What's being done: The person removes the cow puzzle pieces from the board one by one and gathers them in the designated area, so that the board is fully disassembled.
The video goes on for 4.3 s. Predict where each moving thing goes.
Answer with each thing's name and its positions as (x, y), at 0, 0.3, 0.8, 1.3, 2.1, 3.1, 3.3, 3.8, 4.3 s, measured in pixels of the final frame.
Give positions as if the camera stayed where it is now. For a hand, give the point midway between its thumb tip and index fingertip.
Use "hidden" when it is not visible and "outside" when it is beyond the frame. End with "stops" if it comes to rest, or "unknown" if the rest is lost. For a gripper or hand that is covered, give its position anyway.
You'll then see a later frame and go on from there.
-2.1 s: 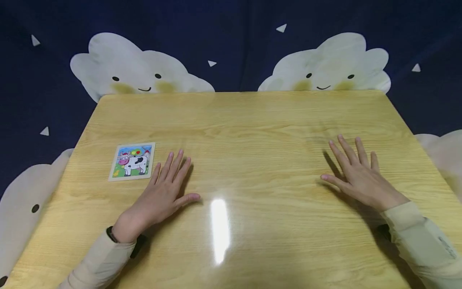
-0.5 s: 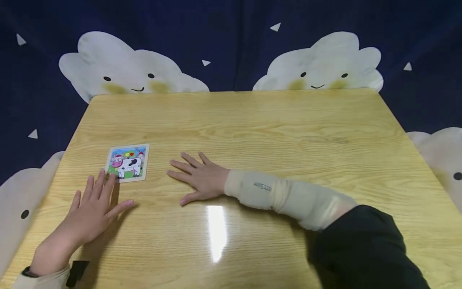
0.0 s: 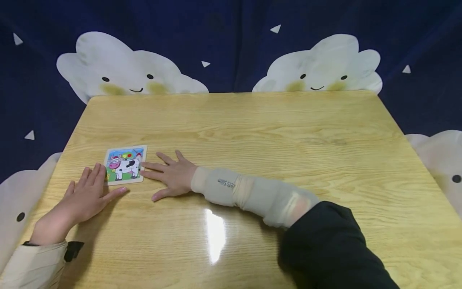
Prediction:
square cow puzzle board: (125, 165) (127, 165) (143, 166) (157, 170) (237, 168) (252, 170) stops
blue puzzle piece with cow's horns: (115, 154) (117, 155) (133, 156) (147, 158) (225, 157) (239, 158) stops
blue puzzle piece with colorful balloons: (126, 154) (128, 154) (144, 156) (159, 158) (236, 157) (251, 158) stops
blue puzzle piece with windmill: (138, 153) (140, 153) (156, 155) (170, 158) (248, 158) (262, 159) stops
puzzle piece with pink cow snout: (113, 164) (115, 165) (132, 166) (146, 168) (225, 166) (240, 169) stops
white puzzle piece with cow's shoulder: (125, 164) (127, 165) (144, 166) (158, 168) (237, 167) (251, 169) (252, 169) hidden hidden
puzzle piece with black-spotted cow rump: (135, 164) (137, 164) (154, 165) (168, 168) (247, 167) (262, 169) stops
left hand: (116, 175) (119, 176) (136, 181) (150, 186) (222, 188) (236, 189) (237, 189) (263, 193) (261, 192)
right hand: (147, 186) (149, 185) (167, 187) unknown

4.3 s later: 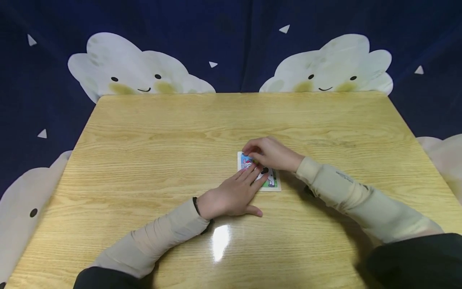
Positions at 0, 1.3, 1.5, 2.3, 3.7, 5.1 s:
blue puzzle piece with cow's horns: (246, 159) (249, 157) (257, 152) (295, 151) hidden hidden
right hand: (248, 154) (247, 158) (254, 152) (294, 149) (265, 153) (256, 152)

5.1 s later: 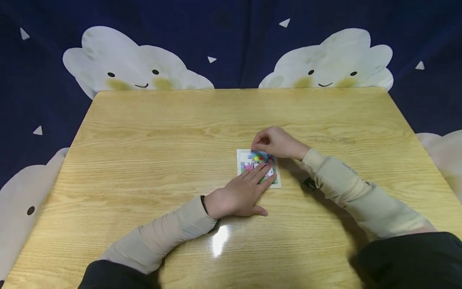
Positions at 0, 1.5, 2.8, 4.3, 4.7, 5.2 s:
blue puzzle piece with colorful balloons: (258, 156) (297, 163) (316, 149) stops
right hand: (255, 149) (295, 163) (316, 146) (269, 151) (270, 150) (267, 156)

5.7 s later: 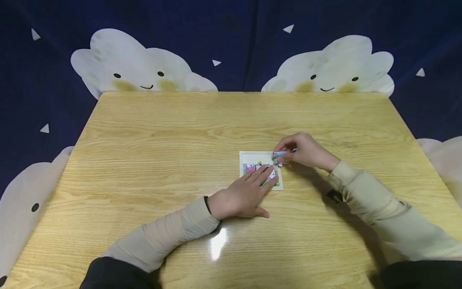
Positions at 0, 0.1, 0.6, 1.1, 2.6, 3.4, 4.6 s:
blue puzzle piece with windmill: (279, 157) (283, 159) (316, 165) (343, 156) stops
right hand: (279, 157) (283, 158) (316, 164) (342, 155) (290, 160) (254, 162) (255, 164)

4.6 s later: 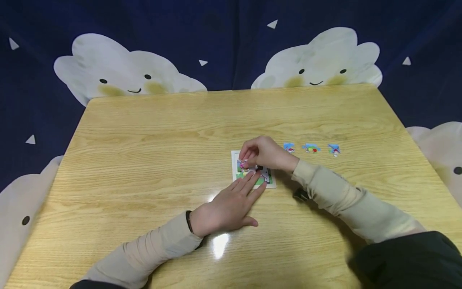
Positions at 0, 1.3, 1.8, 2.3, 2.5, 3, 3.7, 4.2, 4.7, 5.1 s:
puzzle piece with pink cow snout: (243, 165) (291, 163) stops
white puzzle piece with cow's shoulder: (251, 166) (251, 166) (251, 166) (251, 166) (251, 167) (251, 167) (251, 166) (259, 164) (287, 164) (311, 164)
right hand: (246, 163) (293, 160) (279, 158) (256, 158) (254, 159) (253, 158) (252, 162) (260, 159) (289, 157) (311, 158)

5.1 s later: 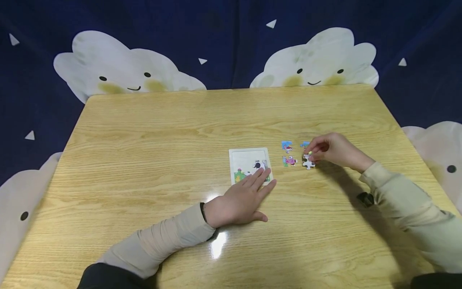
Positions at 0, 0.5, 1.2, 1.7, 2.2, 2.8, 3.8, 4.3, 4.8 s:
puzzle piece with black-spotted cow rump: (261, 165) (261, 165) (261, 165) (261, 165) (262, 166) (262, 166) (276, 168) (312, 167) (335, 166)
right hand: (309, 156) (312, 158) (291, 157) (267, 160) (265, 159) (266, 162) (281, 164) (315, 163) (337, 162)

